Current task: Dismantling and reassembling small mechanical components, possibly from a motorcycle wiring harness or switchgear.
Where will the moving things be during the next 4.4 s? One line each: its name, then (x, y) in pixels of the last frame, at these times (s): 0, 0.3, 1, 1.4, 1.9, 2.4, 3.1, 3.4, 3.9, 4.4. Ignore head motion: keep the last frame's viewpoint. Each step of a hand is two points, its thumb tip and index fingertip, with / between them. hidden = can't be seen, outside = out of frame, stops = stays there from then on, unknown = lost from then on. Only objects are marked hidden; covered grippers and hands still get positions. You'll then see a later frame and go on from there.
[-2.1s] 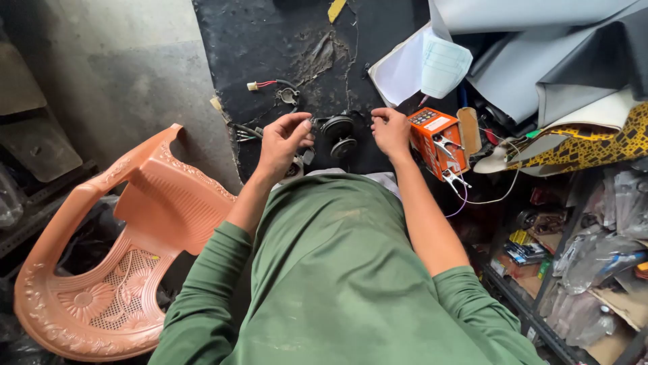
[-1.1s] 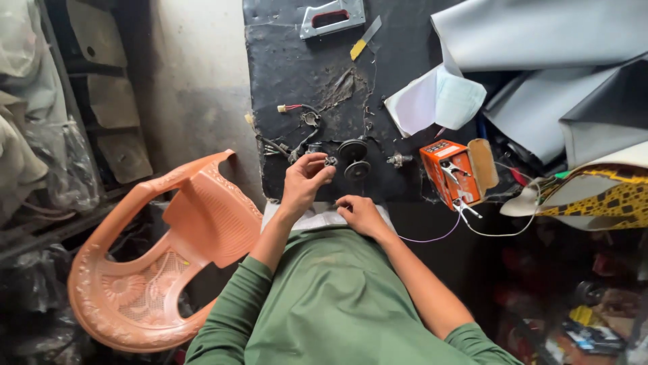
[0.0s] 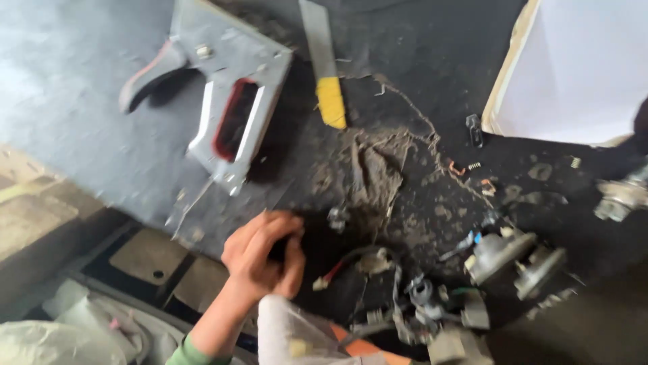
small black switch rotor: (337, 217) (337, 217) (337, 217) (337, 217) (337, 217) (278, 237) (276, 225) stops
tiny metal pin: (575, 162) (575, 162) (575, 162) (575, 162) (575, 162) (575, 162) (438, 212) (386, 209) hidden hidden
left hand: (294, 240)/(297, 222) (257, 214)/(262, 204) (251, 188)/(254, 166) (251, 214)/(241, 178) (270, 245)/(257, 202) (299, 233)/(288, 207) (294, 229)/(291, 201) (296, 230)/(293, 201) (287, 235)/(288, 206) (286, 240)/(289, 211)
right hand: (326, 277)/(325, 271) (313, 277)/(315, 271) (329, 261)/(331, 255) (354, 259)/(357, 254) (462, 328)/(469, 319) (484, 210)/(490, 201) (449, 209)/(458, 205) (403, 204)/(400, 204) (297, 230)/(288, 222) (286, 232)/(270, 220)

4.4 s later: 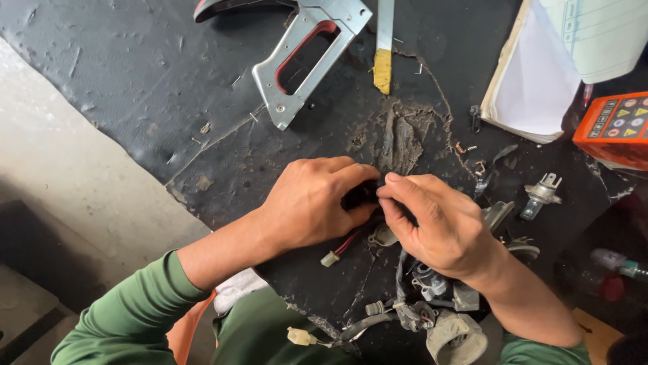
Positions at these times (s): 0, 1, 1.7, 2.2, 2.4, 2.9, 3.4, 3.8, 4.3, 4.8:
small black switch rotor: (369, 190) (371, 197) (370, 204) (373, 203) (370, 203) (368, 201) (369, 200) (369, 196) (373, 190) (381, 190)
left hand: (370, 210)/(375, 175) (368, 219)/(373, 183) (378, 225)/(385, 189) (375, 219)/(379, 183) (375, 218)/(378, 182) (369, 216)/(375, 181) (370, 215)/(374, 182) (376, 213)/(379, 178) (379, 212)/(375, 178) (383, 208)/(401, 166)
right hand: (382, 196)/(394, 172) (377, 200)/(387, 185) (605, 164)/(618, 155) (542, 144)/(553, 141) (551, 144)/(556, 150) (388, 207)/(386, 197) (439, 182)/(447, 173) (428, 184)/(431, 173) (413, 188)/(408, 178) (396, 196)/(398, 183)

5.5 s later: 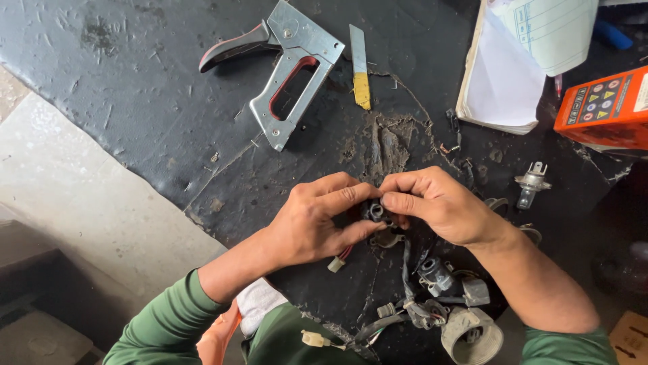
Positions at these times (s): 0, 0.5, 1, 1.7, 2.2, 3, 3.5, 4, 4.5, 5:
small black switch rotor: (375, 211) (367, 206) (369, 214) (365, 215) (365, 219) (369, 219) (385, 235) (378, 212) (373, 201) (370, 199)
grey metal ignition switch housing: (435, 275) (435, 275) (435, 275) (435, 275) (435, 275) (435, 275) (435, 275) (435, 275) (445, 274) (484, 246)
left hand: (374, 229)/(376, 194) (377, 227)/(368, 190) (379, 233)/(362, 217) (377, 230)/(362, 224) (375, 238)/(360, 226) (382, 239)/(372, 224) (391, 260)/(391, 235) (382, 234)/(388, 206) (380, 219)/(380, 193) (378, 215)/(378, 190)
right hand: (386, 201)/(376, 211) (386, 192)/(371, 197) (383, 218)/(385, 212) (407, 191)/(409, 185) (305, 132)/(307, 125) (390, 236)/(384, 223) (414, 252)/(412, 239) (597, 267)/(606, 252) (465, 293)/(456, 264) (539, 273)/(499, 232)

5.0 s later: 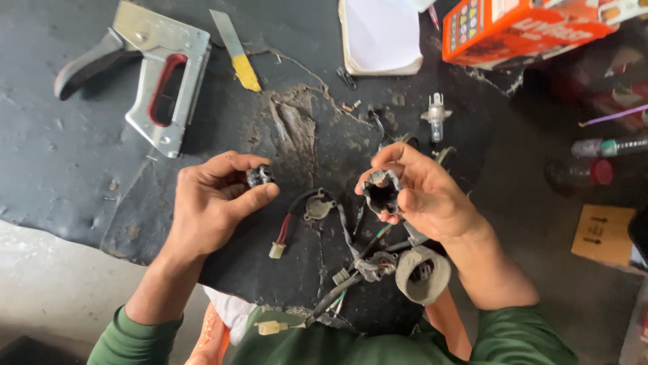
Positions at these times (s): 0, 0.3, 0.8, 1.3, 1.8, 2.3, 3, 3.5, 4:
small black switch rotor: (260, 176) (267, 184) (275, 196) (276, 196) (275, 191) (278, 185) (271, 181) (271, 185) (278, 181)
grey metal ignition switch housing: (383, 192) (360, 165) (396, 165) (407, 178) (396, 205) (393, 194) (389, 189) (373, 179) (360, 188)
left hand: (271, 190)/(268, 167) (277, 201)/(271, 171) (284, 214)/(281, 182) (281, 215)/(285, 183) (281, 213)/(285, 177) (284, 204)/(284, 168) (277, 200)/(272, 163) (277, 202)/(272, 165) (286, 199)/(276, 160)
right hand: (407, 197)/(381, 173) (373, 167)/(340, 146) (373, 178)/(393, 146) (358, 187)/(400, 149) (368, 197)/(400, 183) (355, 188)/(390, 162) (348, 191)/(376, 150) (336, 186)/(350, 146) (326, 196)/(329, 157)

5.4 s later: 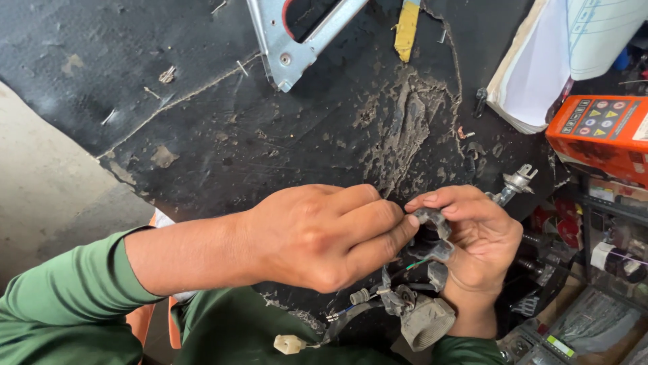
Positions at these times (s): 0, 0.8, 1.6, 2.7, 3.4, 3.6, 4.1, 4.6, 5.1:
grey metal ignition switch housing: (430, 234) (424, 239) (429, 255) (425, 214) (433, 216) (437, 215) (429, 229) (442, 227) (423, 235)
left hand: (379, 243)/(417, 214) (387, 247)/(411, 235) (398, 264)/(411, 256) (401, 251)/(430, 226) (399, 259)/(433, 230) (404, 263)/(441, 230) (418, 240)/(415, 220) (411, 250)/(459, 230) (423, 236)/(417, 214)
right hand: (422, 241)/(441, 215) (424, 233)/(455, 234) (442, 281)/(466, 259) (424, 222)/(448, 210) (434, 225)/(452, 204) (438, 227)/(454, 205) (422, 240)/(452, 215) (436, 240)/(474, 220) (420, 237)/(442, 237)

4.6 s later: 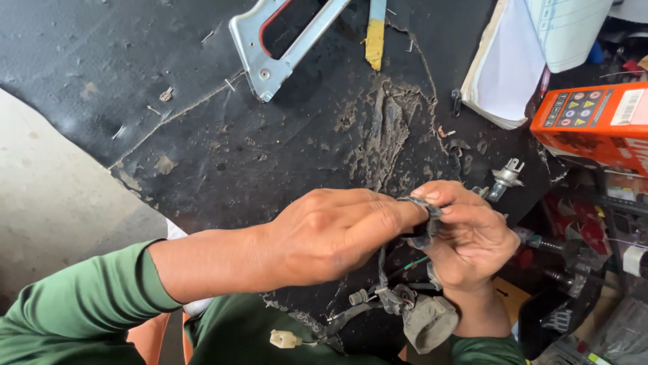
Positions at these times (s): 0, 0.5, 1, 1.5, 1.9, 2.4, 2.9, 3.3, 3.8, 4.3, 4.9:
small black switch rotor: hidden hidden hidden (419, 242) hidden hidden hidden hidden hidden (394, 212) hidden
grey metal ignition switch housing: (422, 220) (404, 230) (426, 223) (421, 242) (401, 217) (403, 239) (417, 263) (416, 232) (404, 211) (395, 210) (392, 205)
left hand: (386, 240)/(420, 215) (398, 227)/(386, 207) (391, 234)/(393, 201) (396, 267)/(421, 200) (373, 239)/(384, 205) (399, 263)/(398, 221) (404, 297)/(428, 239) (383, 264)/(425, 227) (374, 225)/(413, 197) (377, 218)/(405, 187) (387, 228)/(403, 190)
right hand: (419, 234)/(449, 210) (403, 232)/(420, 228) (415, 234)/(464, 205) (424, 249)/(452, 225) (409, 242)/(422, 221) (427, 226)/(403, 226) (413, 241)/(414, 239) (429, 239)/(419, 238) (410, 214)/(421, 220) (431, 230)/(434, 218) (394, 210)/(392, 189)

